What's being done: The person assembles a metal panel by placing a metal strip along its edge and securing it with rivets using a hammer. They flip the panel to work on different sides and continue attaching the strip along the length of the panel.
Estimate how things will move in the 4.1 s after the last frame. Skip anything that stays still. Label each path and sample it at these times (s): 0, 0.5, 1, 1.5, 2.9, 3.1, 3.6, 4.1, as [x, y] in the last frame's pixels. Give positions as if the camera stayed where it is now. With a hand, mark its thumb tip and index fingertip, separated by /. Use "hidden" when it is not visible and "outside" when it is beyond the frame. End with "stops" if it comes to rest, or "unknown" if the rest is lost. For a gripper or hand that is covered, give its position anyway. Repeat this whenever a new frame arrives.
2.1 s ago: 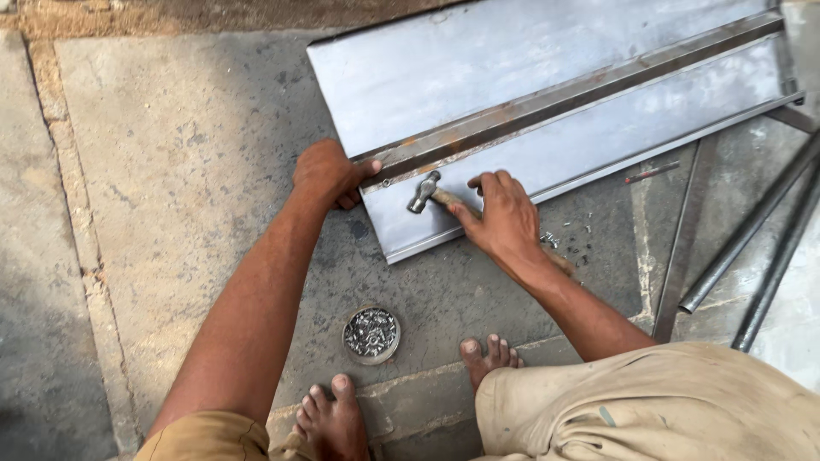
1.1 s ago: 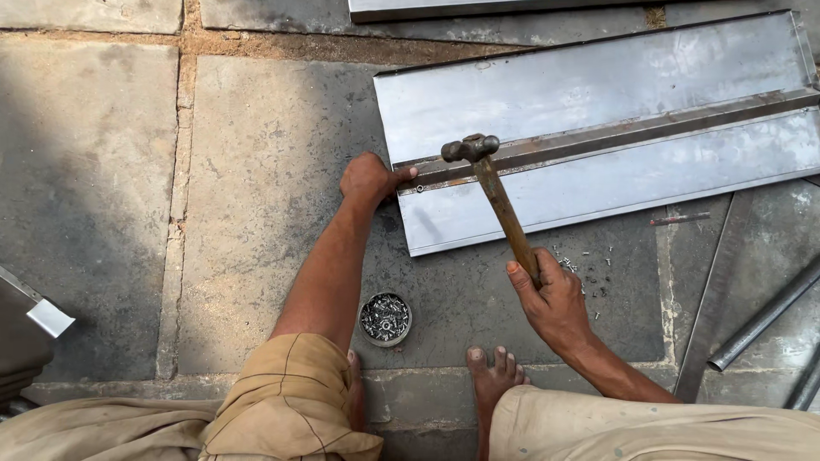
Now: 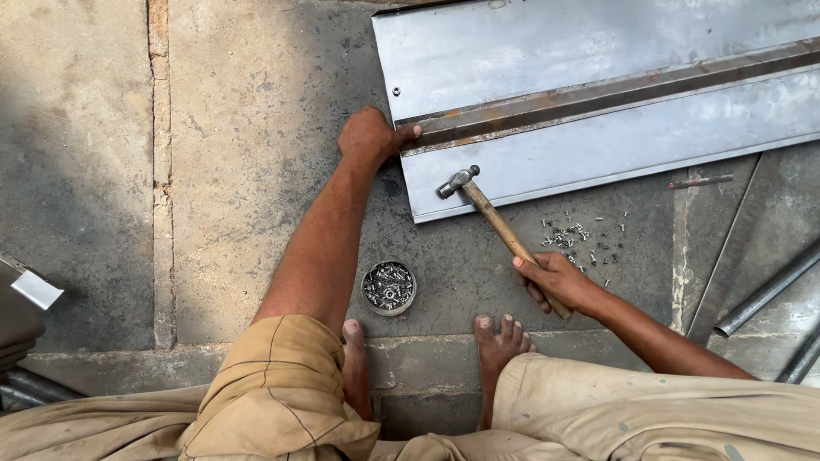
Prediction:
ball-peen hammer with wooden handle: [491, 215] [481, 148] [481, 148] [481, 148] [513, 167] [806, 173] [491, 185] [504, 195]
small metal nut: [396, 91] [395, 100] [429, 112] [429, 139] [422, 142] stops
sheet metal panel with rusty center strip: [602, 97] [563, 110] [558, 115] [561, 115] [615, 91] [608, 93] [620, 90] [594, 100]
left hand: [423, 133]/[382, 138] [419, 149]/[386, 161] [427, 151]/[392, 164] [429, 150]/[394, 160] [419, 132]/[379, 139] [418, 134]/[378, 142] [417, 131]/[381, 135] [398, 151]/[390, 138]
right hand: [513, 259]/[526, 281] [385, 104]/[385, 82] [418, 123]/[422, 102] [430, 144]/[435, 135] [526, 231]/[534, 238] [656, 222]/[648, 206] [506, 243]/[520, 249] [503, 243]/[518, 248]

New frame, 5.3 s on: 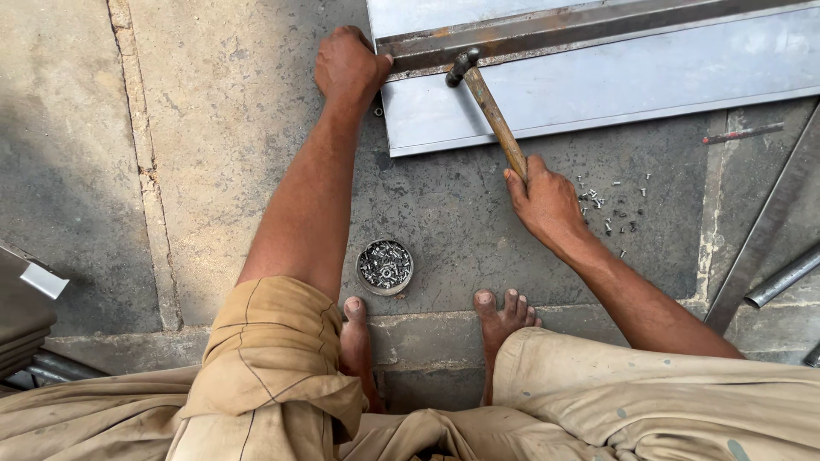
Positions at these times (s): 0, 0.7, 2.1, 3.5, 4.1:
ball-peen hammer with wooden handle: [489, 110] [461, 83] [510, 61] [487, 110] [484, 278]
sheet metal panel with rusty center strip: [596, 28] [605, 20] [598, 24] [619, 14] [628, 15]
left hand: [389, 60]/[363, 51] [396, 57]/[360, 50] [400, 57]/[364, 50] [391, 47]/[362, 50] [353, 100]/[346, 90]
right hand: [507, 176]/[524, 186] [496, 156]/[510, 161] [543, 168]/[552, 184] [504, 187]/[519, 202] [523, 291]/[531, 288]

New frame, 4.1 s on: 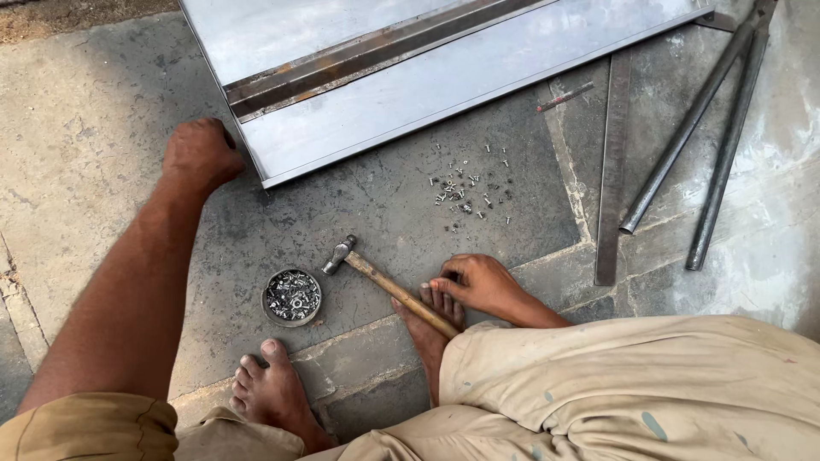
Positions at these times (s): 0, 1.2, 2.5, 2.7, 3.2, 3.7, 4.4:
left hand: [228, 155]/[221, 148] [374, 294]/[404, 285] [285, 338]/[248, 338] [356, 298]/[320, 299] [381, 288]/[351, 276] [431, 408]/[406, 376] [243, 198]/[219, 191]
right hand: [437, 284]/[445, 279] [476, 186]/[477, 181] unknown

